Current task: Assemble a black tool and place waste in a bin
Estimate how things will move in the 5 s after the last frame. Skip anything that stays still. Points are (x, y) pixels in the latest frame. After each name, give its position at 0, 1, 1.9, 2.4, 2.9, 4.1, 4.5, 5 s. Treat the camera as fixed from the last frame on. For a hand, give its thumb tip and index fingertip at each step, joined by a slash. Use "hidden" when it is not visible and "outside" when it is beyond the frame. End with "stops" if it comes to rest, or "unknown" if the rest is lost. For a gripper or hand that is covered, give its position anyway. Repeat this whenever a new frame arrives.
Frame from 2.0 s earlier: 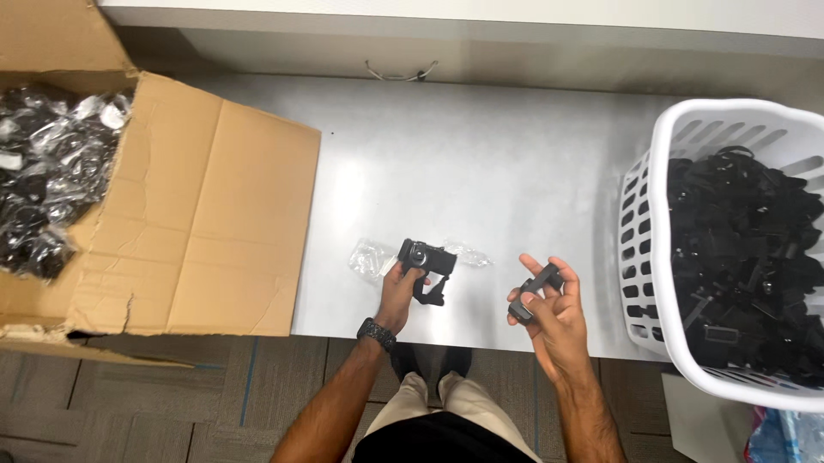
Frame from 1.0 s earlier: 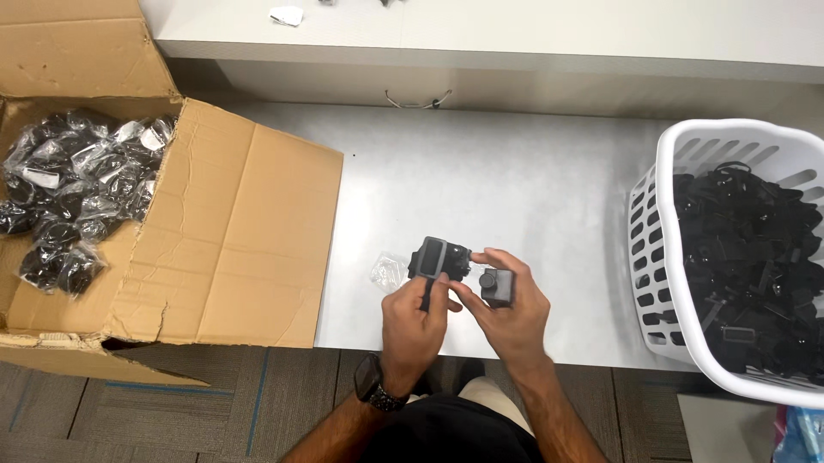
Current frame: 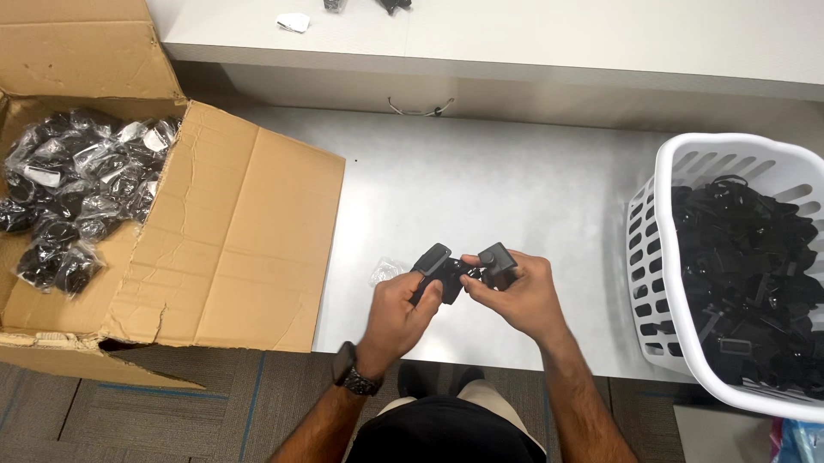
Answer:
black strap mount with buckle: (440, 271) (430, 284) (427, 287) (431, 292) (424, 285) (421, 290) (423, 294) (420, 287)
black phone clamp: (496, 262) (495, 278) (480, 288) (482, 307) (488, 298) (508, 276) (500, 270) (473, 272)
left hand: (436, 278)/(432, 306) (468, 294)/(460, 275) (461, 297)/(454, 283) (469, 309)/(459, 294) (465, 299)/(457, 286) (436, 278)/(441, 266) (442, 288)/(451, 274) (456, 291)/(453, 278)
right hand: (456, 281)/(466, 272) (501, 273)/(488, 248) (482, 288)/(464, 256) (474, 291)/(469, 275) (463, 271)/(467, 264) (488, 293)/(485, 253) (492, 289)/(477, 261) (473, 299)/(463, 266)

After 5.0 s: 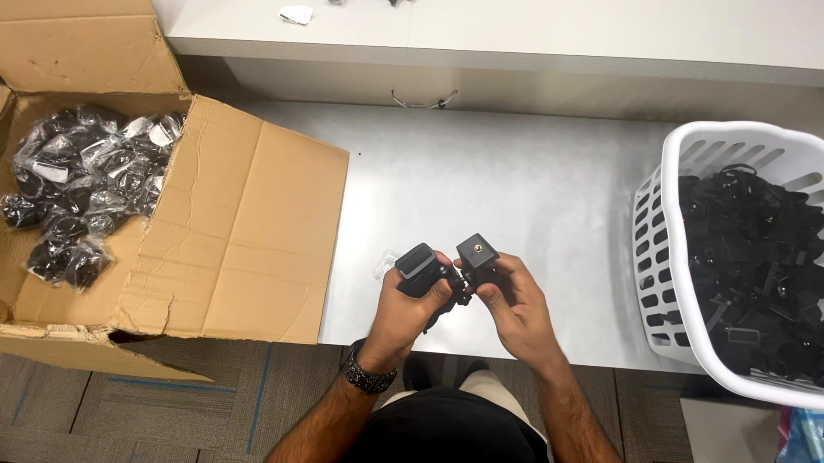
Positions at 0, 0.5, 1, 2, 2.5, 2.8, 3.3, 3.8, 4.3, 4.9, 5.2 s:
black strap mount with buckle: (425, 275) (421, 271) (410, 268) (417, 264) (421, 264) (423, 265) (423, 265) (430, 269) stops
black phone clamp: (478, 260) (471, 260) (465, 267) (474, 275) (479, 274) (481, 285) (485, 284) (485, 288) (488, 282) (489, 277) (492, 285)
left hand: (461, 278)/(458, 266) (464, 280)/(453, 264) (453, 279)/(440, 268) (448, 276)/(443, 266) (465, 275)/(451, 271) (465, 278)/(452, 271) (460, 277)/(453, 266) (468, 285)/(460, 273) (464, 279)/(456, 266) (474, 280)/(464, 269) (470, 282)/(462, 269)
right hand: (479, 286)/(468, 254) (486, 282)/(474, 271) (464, 290)/(463, 263) (474, 312)/(466, 259) (466, 291)/(474, 281) (479, 268)/(480, 281) (488, 292)/(476, 258) (477, 288)/(487, 275) (482, 268)/(468, 274) (484, 283)/(469, 267) (515, 262)/(461, 252)

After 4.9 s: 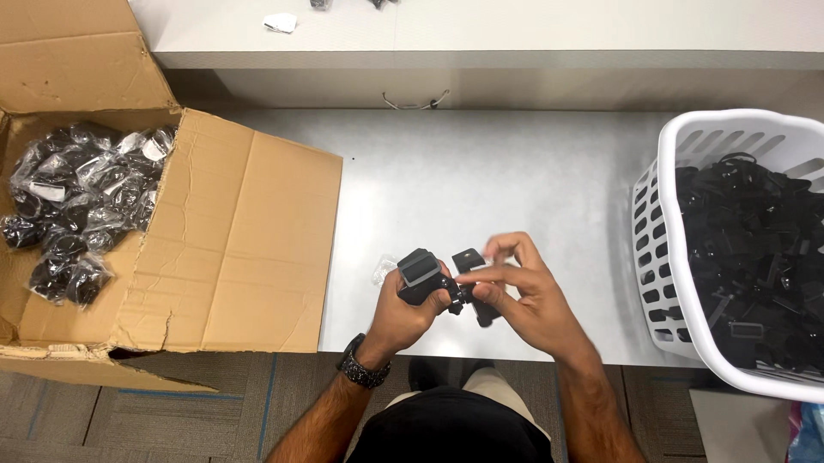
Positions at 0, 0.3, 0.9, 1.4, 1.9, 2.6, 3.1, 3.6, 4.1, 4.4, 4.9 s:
black strap mount with buckle: (424, 277) (420, 276) (411, 263) (439, 297) (421, 274) (433, 261) (429, 287) (428, 276) (416, 306) (422, 314) (417, 296)
black phone clamp: (476, 286) (479, 295) (465, 269) (483, 295) (478, 284) (484, 256) (462, 274) (465, 281) (452, 295) (467, 310) (462, 293)
left hand: (462, 289)/(454, 277) (459, 291)/(452, 277) (446, 270)/(439, 260) (460, 282)/(470, 283) (465, 291)/(450, 276) (458, 277)/(423, 255) (464, 311)/(442, 282) (463, 301)/(444, 256) (447, 303)/(440, 285) (454, 311)/(448, 297) (453, 312)/(431, 293)
right hand: (471, 293)/(456, 276) (499, 272)/(448, 260) (466, 298)/(470, 293) (477, 302)/(464, 278) (458, 308)/(463, 290) (475, 259)/(478, 266) (454, 276)/(453, 285) (462, 265)/(457, 283) (466, 349)/(445, 280) (456, 319)/(444, 290) (449, 317)/(451, 301)

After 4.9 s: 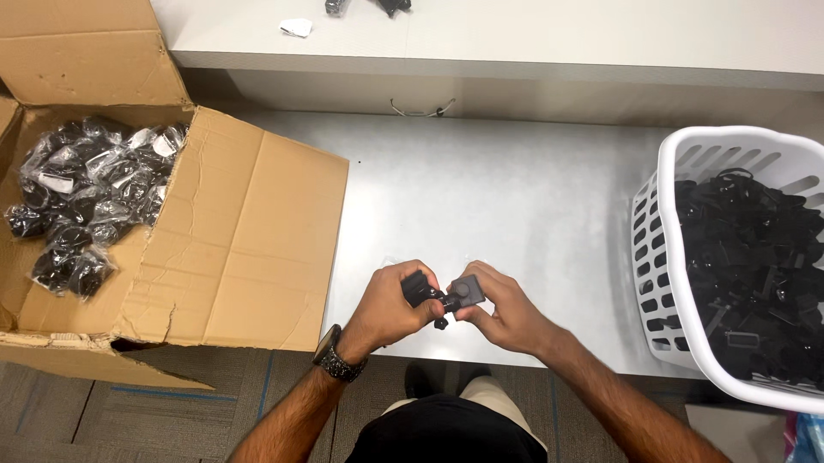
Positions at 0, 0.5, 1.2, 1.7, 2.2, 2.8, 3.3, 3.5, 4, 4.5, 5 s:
black strap mount with buckle: (422, 293) (425, 306) (415, 321) (421, 304) (448, 295) (536, 308) (669, 325) (708, 299) (743, 176) (698, 183) hidden
black phone clamp: (466, 292) (463, 287) (460, 306) (461, 287) (501, 287) (588, 319) (706, 352) (752, 313) hidden hidden hidden
left hand: (457, 310)/(435, 292) (455, 289)/(445, 287) (445, 291)/(441, 301) (450, 294)/(439, 293) (463, 319)/(446, 275) (529, 310)/(532, 289) (702, 355)/(699, 318) (704, 326)/(683, 287) (617, 319)/(602, 290) (599, 321)/(585, 293) (518, 300)/(500, 276)
right hand: (453, 314)/(455, 300) (477, 263)/(468, 276) (437, 322)/(434, 288) (442, 297)/(447, 304) (500, 271)/(484, 286) (541, 337)/(584, 289) (672, 344)/(682, 323) (723, 313)/(733, 291) (709, 194)/(730, 168) (674, 207)/(675, 189) (623, 267)/(634, 246)

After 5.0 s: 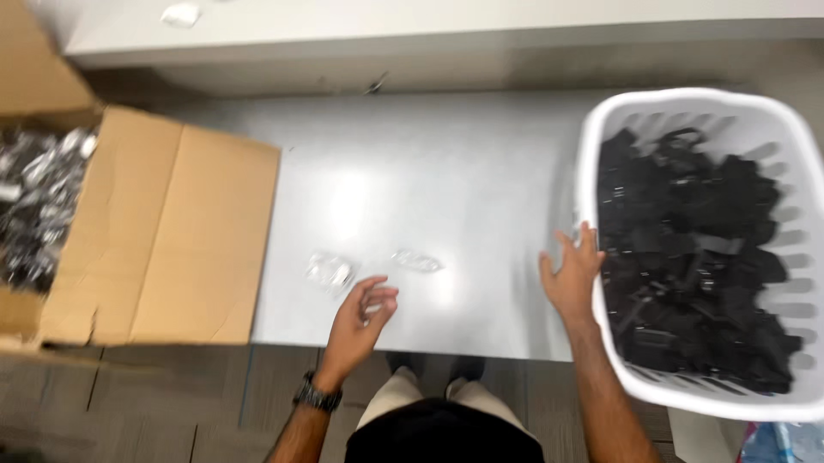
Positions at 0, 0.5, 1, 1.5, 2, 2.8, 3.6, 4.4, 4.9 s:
clear plastic bag with white label: (331, 269) (331, 269) (338, 269) (397, 272) (538, 364) outside outside outside hidden
small clear plastic wrapper: (416, 261) (416, 261) (410, 292) (404, 301) (542, 367) outside outside hidden hidden
left hand: (394, 304)/(385, 277) (311, 284)/(305, 274) (348, 284)/(346, 279) (403, 304)/(401, 300) (531, 377)/(531, 372) outside outside outside (672, 397)/(669, 390)
right hand: (544, 255)/(557, 232) (421, 284)/(414, 275) (413, 299)/(412, 275) (401, 303)/(405, 304) (545, 369)/(556, 378) outside outside outside outside

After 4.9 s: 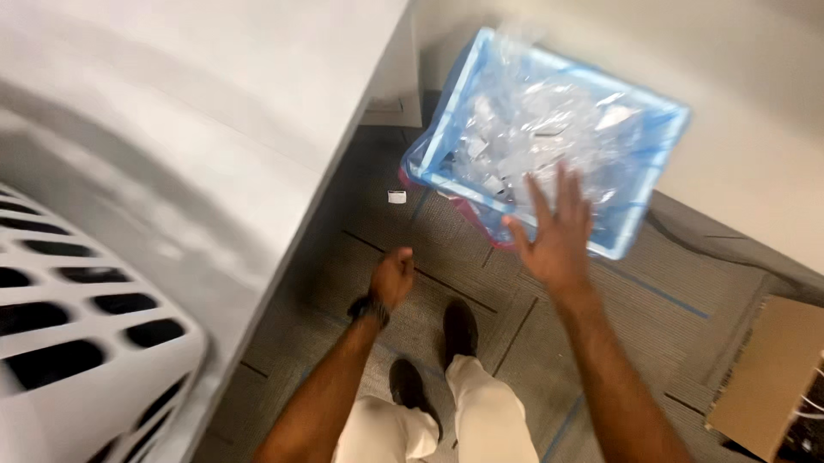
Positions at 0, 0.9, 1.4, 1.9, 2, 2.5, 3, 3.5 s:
small white paper label: (397, 197) (397, 197) (391, 241) (466, 248) (519, 257) hidden hidden hidden
left hand: (409, 261)/(409, 252) (383, 226)/(357, 228) (378, 238)/(380, 242) (440, 235)/(423, 224) (458, 228)/(449, 217) (525, 175)/(523, 169) (536, 166)/(534, 149) outside
right hand: (507, 214)/(528, 172) (529, 199)/(524, 145) (563, 238)/(542, 200) (571, 219)/(571, 197) (582, 227)/(584, 202) (542, 203)/(549, 164) (547, 208)/(566, 169) (589, 416)/(591, 435)

